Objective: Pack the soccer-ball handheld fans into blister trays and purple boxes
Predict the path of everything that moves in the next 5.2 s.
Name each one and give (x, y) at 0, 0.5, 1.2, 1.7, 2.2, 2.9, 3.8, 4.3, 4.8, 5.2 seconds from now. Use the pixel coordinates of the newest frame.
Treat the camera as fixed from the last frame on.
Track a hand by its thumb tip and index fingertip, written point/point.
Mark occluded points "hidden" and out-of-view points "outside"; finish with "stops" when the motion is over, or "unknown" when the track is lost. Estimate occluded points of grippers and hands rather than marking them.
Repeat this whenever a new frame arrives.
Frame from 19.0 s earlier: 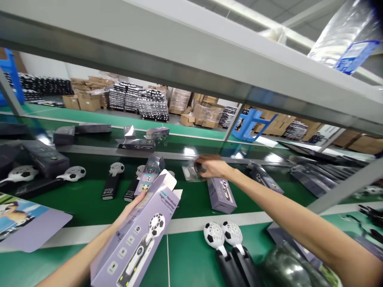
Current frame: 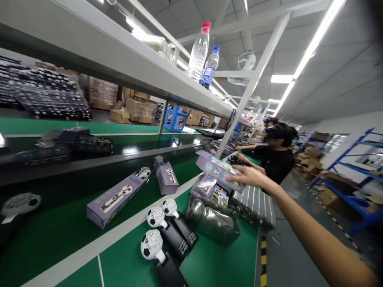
purple fan box: (220, 171) (223, 192) stops
purple fan box: hidden hidden outside outside outside outside (38, 209) (5, 231) stops
soccer-ball handheld fan: (15, 214) (15, 214) (15, 214) (15, 214) (15, 214) (78, 188) (111, 176) (75, 176) stops
clear blister tray: hidden hidden outside (86, 258) (90, 215) (89, 189) (115, 178) hidden hidden hidden
clear blister tray: hidden hidden hidden hidden hidden hidden hidden hidden (130, 216) (113, 176)
right hand: (226, 179)/(230, 168) outside outside unknown

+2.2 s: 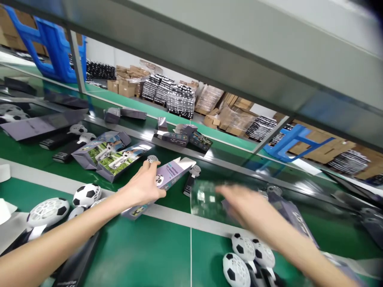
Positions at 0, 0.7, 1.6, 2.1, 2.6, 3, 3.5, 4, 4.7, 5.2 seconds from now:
purple fan box: (160, 185) (188, 187) (212, 182) (249, 204) stops
soccer-ball handheld fan: (191, 180) (218, 177) (231, 178) (261, 179) (261, 179) (261, 179) (261, 179) hidden hidden hidden
clear blister tray: (208, 199) (208, 178) (222, 179) hidden hidden hidden hidden hidden hidden hidden
purple fan box: (124, 161) (124, 161) (124, 161) (124, 161) (124, 161) (124, 161) (186, 157) (184, 195) (247, 203) (247, 203)
soccer-ball handheld fan: (136, 176) (136, 176) (136, 176) (136, 176) (136, 176) (136, 176) (207, 185) (221, 183) (250, 180) (250, 180)
clear blister tray: hidden hidden hidden hidden (265, 240) (252, 186) (203, 192) hidden hidden hidden
left hand: (161, 189)/(159, 165) (185, 197)/(189, 165) (211, 194)/(212, 166) unknown
right hand: (226, 208)/(207, 198) (218, 184)/(215, 179) (228, 184)/(223, 178) (231, 283)/outside (266, 250)/(270, 273) (253, 203)/(248, 208) (214, 186)/(205, 186) unknown

